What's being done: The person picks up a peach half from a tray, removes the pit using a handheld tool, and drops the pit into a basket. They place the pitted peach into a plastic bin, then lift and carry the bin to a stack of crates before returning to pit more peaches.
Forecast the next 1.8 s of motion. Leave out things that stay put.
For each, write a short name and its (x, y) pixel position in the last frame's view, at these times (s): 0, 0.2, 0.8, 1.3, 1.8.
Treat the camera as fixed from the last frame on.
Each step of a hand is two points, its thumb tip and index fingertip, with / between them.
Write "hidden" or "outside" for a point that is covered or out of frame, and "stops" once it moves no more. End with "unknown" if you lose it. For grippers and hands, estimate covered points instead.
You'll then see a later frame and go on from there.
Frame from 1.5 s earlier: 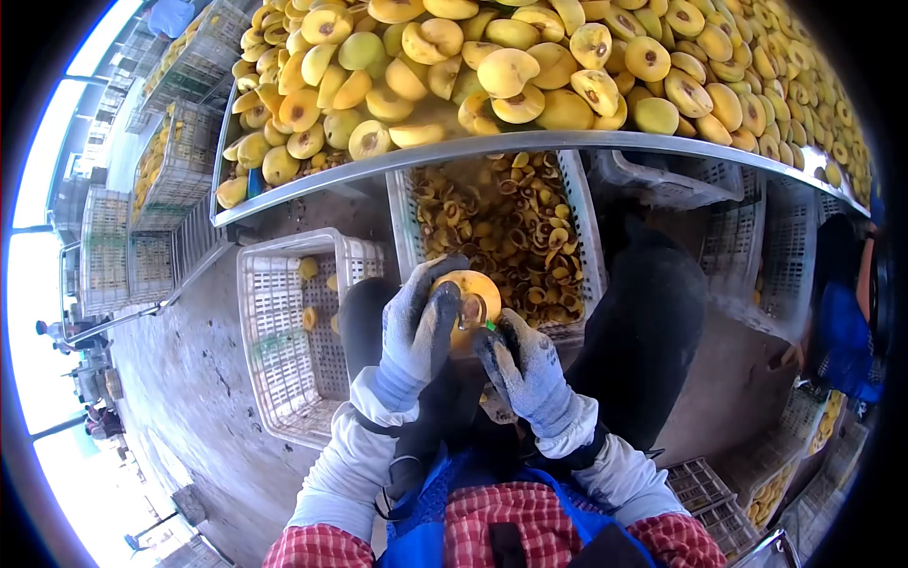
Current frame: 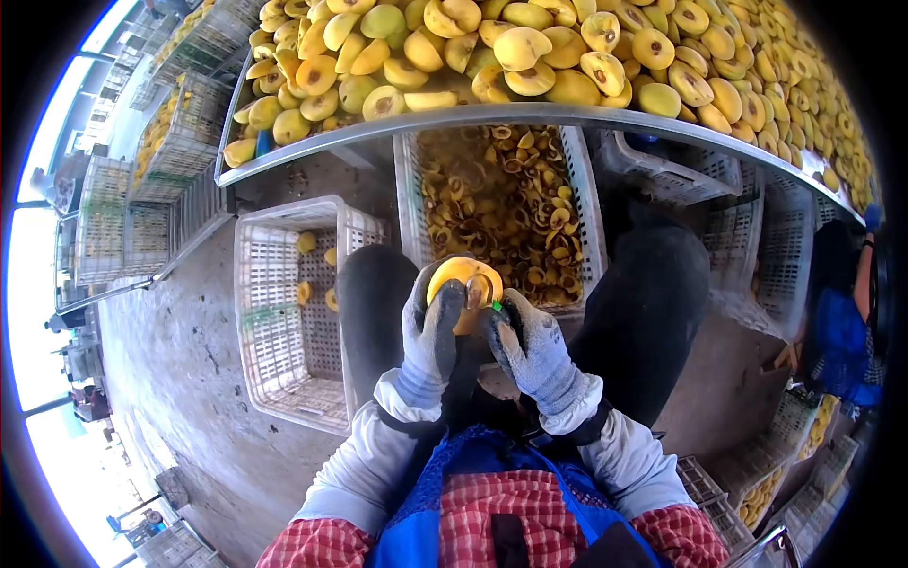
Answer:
yellow peach half: (464, 287) (463, 293) (452, 290) (447, 299) (286, 316)
green-handled pitting tool: (495, 305) (494, 314) (474, 322) (456, 328) (514, 223)
left hand: (452, 287)/(458, 265) (454, 292)/(462, 271) (463, 281)/(460, 254) (416, 273)/(457, 274) (420, 343)/(403, 296)
right hand: (489, 319)/(493, 307) (485, 328)/(488, 312) (486, 313)/(461, 355) (477, 316)/(457, 373) (538, 214)/(504, 249)

